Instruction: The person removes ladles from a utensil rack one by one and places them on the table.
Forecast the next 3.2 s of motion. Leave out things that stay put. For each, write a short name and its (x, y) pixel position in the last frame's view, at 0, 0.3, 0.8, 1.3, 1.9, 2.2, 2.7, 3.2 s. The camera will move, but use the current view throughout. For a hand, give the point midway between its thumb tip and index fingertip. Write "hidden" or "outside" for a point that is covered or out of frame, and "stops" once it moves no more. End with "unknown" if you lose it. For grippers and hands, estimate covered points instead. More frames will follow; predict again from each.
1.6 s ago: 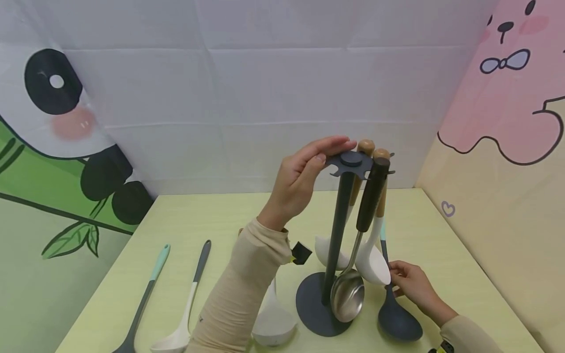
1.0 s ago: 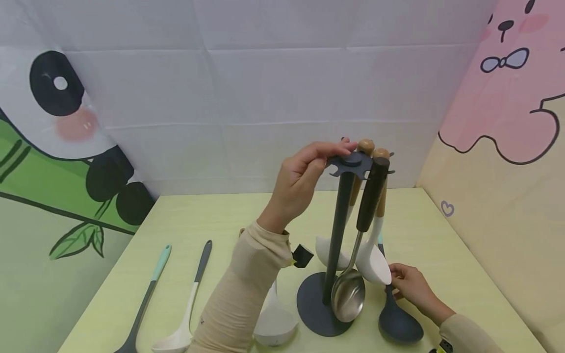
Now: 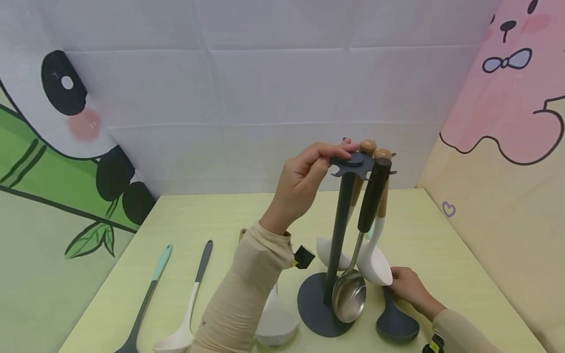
dark ladle with mint handle: (388, 292) (387, 292) (377, 285) stops
right hand: (373, 281) (374, 281) (367, 276) (365, 276) (381, 261) (395, 233) (354, 239) unknown

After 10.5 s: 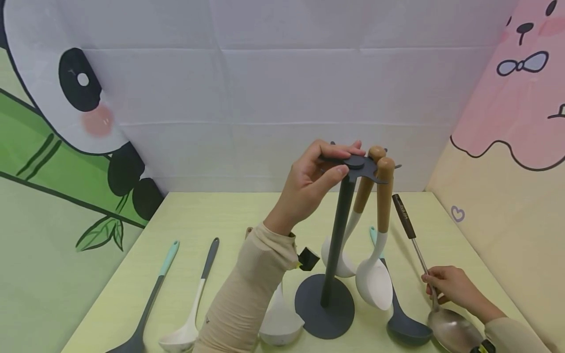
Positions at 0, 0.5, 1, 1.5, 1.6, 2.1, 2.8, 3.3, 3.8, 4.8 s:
steel ladle with black handle: (426, 269) (423, 271) (423, 272) (422, 272) (422, 272) (421, 274) (421, 274) (420, 274) (419, 275) (429, 317)
right hand: (414, 280) (413, 281) (412, 282) (411, 282) (411, 282) (411, 284) (411, 285) (411, 286) (411, 284) (399, 241)

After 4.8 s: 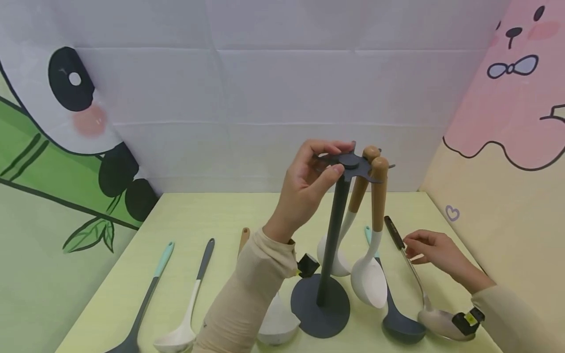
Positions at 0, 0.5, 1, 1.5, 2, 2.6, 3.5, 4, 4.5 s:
left hand: (331, 162) (328, 161) (337, 163) (337, 163) (334, 160) (322, 153) (318, 148) stops
right hand: (395, 241) (373, 232) (360, 241) (357, 245) (359, 248) (360, 247) (358, 249) (361, 251) (365, 253)

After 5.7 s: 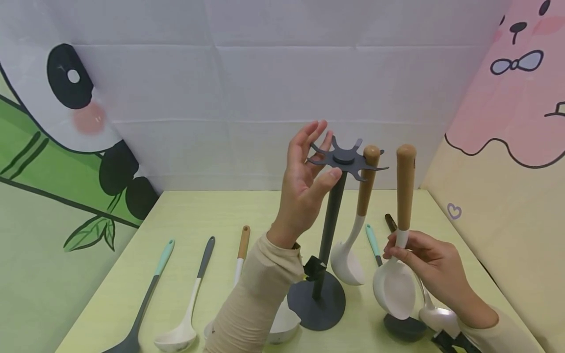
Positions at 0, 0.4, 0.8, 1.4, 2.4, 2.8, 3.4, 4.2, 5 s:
white ladle with wooden handle: (403, 233) (413, 227) (431, 218) (445, 215) (459, 216) (459, 218) (459, 225) (456, 241) (452, 250)
right hand: (381, 248) (393, 242) (411, 230) (425, 224) (438, 219) (439, 222) (441, 228) (439, 243) (436, 254)

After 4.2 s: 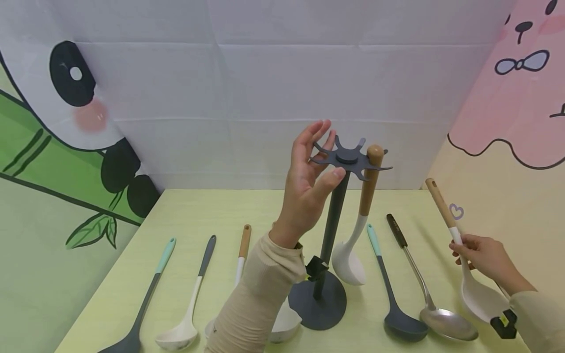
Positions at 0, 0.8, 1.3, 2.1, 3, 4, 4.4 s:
white ladle with wooden handle: (458, 242) (454, 252) (452, 256) (450, 260) (446, 264) stops
right hand: (441, 245) (438, 255) (437, 261) (434, 264) (431, 267) stops

